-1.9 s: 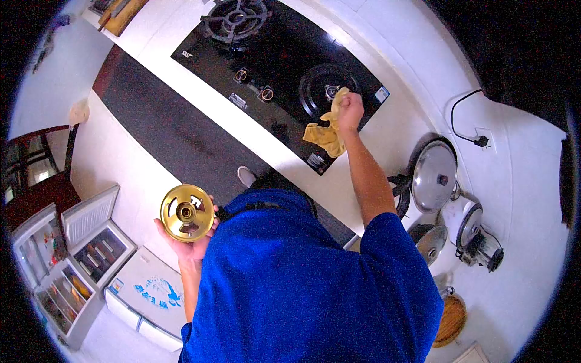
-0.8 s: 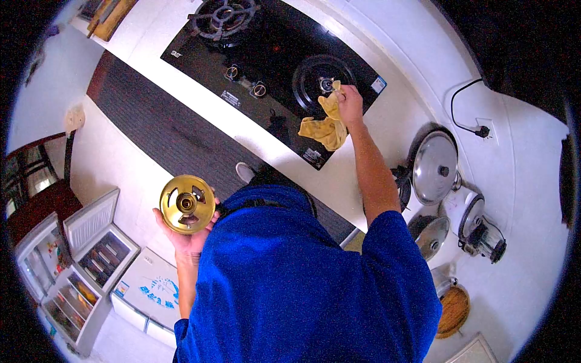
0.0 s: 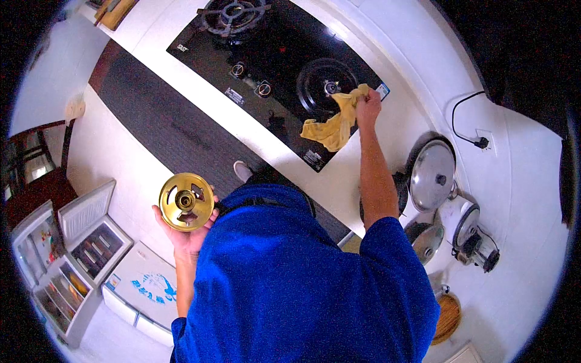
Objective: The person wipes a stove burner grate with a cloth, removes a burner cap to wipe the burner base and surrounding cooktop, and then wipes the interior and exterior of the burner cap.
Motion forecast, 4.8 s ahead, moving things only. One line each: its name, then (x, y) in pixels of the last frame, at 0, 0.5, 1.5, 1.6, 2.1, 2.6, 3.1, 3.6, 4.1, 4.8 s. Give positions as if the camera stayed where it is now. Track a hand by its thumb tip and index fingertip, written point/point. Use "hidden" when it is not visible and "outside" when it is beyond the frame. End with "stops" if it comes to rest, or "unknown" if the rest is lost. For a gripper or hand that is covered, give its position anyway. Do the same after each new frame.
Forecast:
yellow cloth: (336, 125) (342, 114) (341, 113) (340, 113) (340, 116) (342, 115) (340, 116) (341, 116) (340, 116) (347, 117)
right hand: (360, 95)/(362, 87) (339, 82)/(337, 75) (335, 83)/(339, 73) (334, 83)/(337, 72) (339, 82)/(338, 79) (346, 79)/(350, 76) (338, 78)/(340, 78) (336, 76)/(338, 74) (339, 84)/(333, 74) (380, 113)/(379, 112)

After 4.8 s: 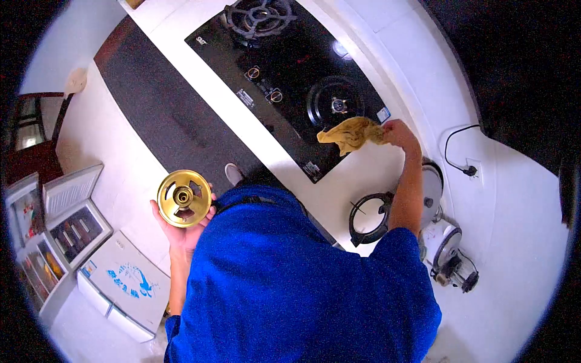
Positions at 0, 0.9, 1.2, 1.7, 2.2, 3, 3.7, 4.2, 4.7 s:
yellow cloth: (351, 134) (336, 124) (334, 127) (335, 129) (334, 125) (334, 124) (332, 125) (334, 124) (327, 125)
right hand: (384, 135)/(382, 133) (346, 101)/(348, 94) (337, 106)/(339, 104) (329, 104)/(332, 104) (329, 99)/(333, 100) (329, 97)/(332, 98) (328, 98)/(332, 98) (333, 101)/(336, 103) (326, 110)/(329, 107)

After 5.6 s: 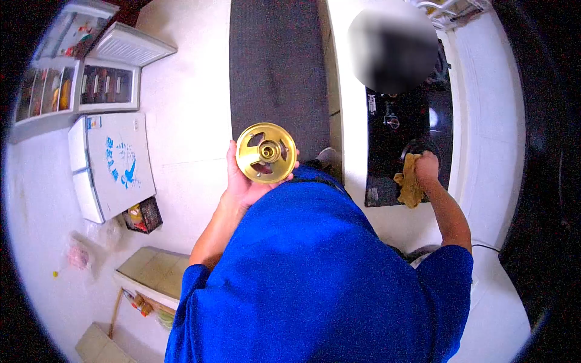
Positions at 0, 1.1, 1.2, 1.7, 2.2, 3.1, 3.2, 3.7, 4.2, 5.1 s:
brass burner cap: (266, 152) (278, 165) (278, 165) (283, 169) (275, 161) (269, 164) (270, 171) (249, 192) (276, 186) (240, 215)
yellow cloth: (409, 181) (418, 237) (400, 227) (374, 235) (376, 195) (322, 189) (330, 184) (313, 225) (347, 197) (323, 215)
left hand: (228, 138)/(283, 135) (238, 130)/(309, 154) (240, 126)/(311, 155) (244, 120)/(321, 165) (230, 125)/(311, 148) (218, 129)/(297, 133) (227, 143)/(299, 140) (243, 263)/(257, 118) (244, 126)/(317, 167) (254, 275)/(226, 124)
right hand: (419, 163)/(421, 160) (431, 250)/(437, 240) (412, 239)/(417, 227) (395, 238)/(390, 214) (391, 190)/(383, 172) (288, 188)/(305, 157) (295, 185)/(302, 158) (278, 203)/(304, 174) (315, 198)/(312, 173) (277, 191)/(306, 155)

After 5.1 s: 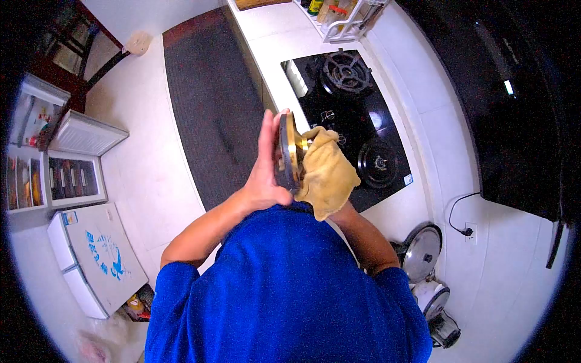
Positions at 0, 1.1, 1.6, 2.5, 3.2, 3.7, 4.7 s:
brass burner cap: (290, 152) (287, 156) (290, 155) (295, 148) (288, 153) (285, 153) (277, 155)
yellow cloth: (325, 173) (314, 179) (319, 174) (333, 168) (319, 178) (314, 178) (321, 156)
left hand: (307, 196)/(274, 110) (267, 129)/(284, 115) (304, 192)/(298, 142) (315, 192)/(297, 113) (300, 191)/(271, 120) (292, 177)/(278, 126) (252, 133)/(282, 118)
right hand: (291, 170)/(301, 141) (286, 184)/(291, 159) (300, 171)/(302, 148) (311, 147)/(302, 143) (290, 178)/(294, 154) (287, 182)/(296, 155) (296, 169)/(290, 139)

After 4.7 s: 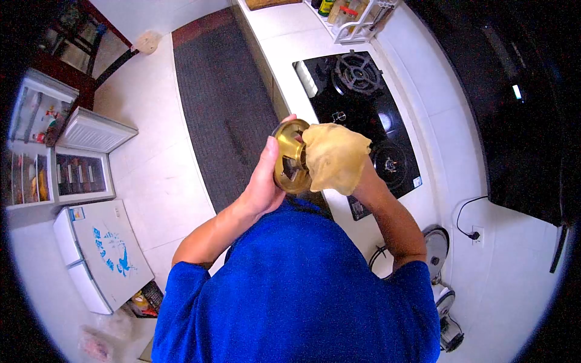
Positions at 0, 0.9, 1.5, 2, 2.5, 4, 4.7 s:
brass burner cap: (293, 156) (300, 153) (312, 154) (310, 158) (297, 156) (312, 162) (312, 181)
yellow cloth: (335, 158) (344, 157) (350, 161) (369, 154) (365, 145) (334, 159) (342, 175)
left hand: (269, 134)/(297, 119) (296, 159)/(294, 114) (319, 195)/(302, 116) (282, 119)/(328, 133) (260, 127)/(313, 128) (316, 202)/(304, 129) (313, 134)/(341, 161)
right hand: (311, 170)/(305, 140) (314, 178)/(314, 153) (322, 174)/(320, 153) (336, 160)/(336, 137) (351, 141)/(356, 129) (313, 171)/(317, 159) (323, 204)/(314, 183)

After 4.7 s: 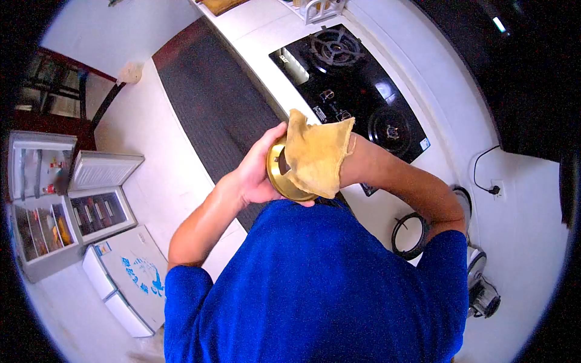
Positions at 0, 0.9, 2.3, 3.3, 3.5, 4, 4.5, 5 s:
brass burner cap: (292, 168) (282, 151) (302, 147) (286, 139) (297, 138) (294, 138) (278, 149) (278, 159)
yellow cloth: (318, 154) (324, 143) (346, 147) (323, 158) (339, 144) (332, 130) (320, 158) (305, 154)
left hand: (280, 120)/(320, 140) (252, 143)/(278, 116) (281, 150)/(285, 126) (251, 129)/(281, 119) (258, 131)/(285, 125) (259, 127)/(275, 116) (236, 130)/(278, 112) (251, 130)/(289, 115)
right hand: (304, 189)/(289, 169) (306, 156)/(305, 135) (330, 158)/(327, 146) (290, 165)/(302, 158) (318, 151)/(325, 125) (316, 135)/(314, 120) (291, 180)/(284, 146) (295, 176)/(281, 161)

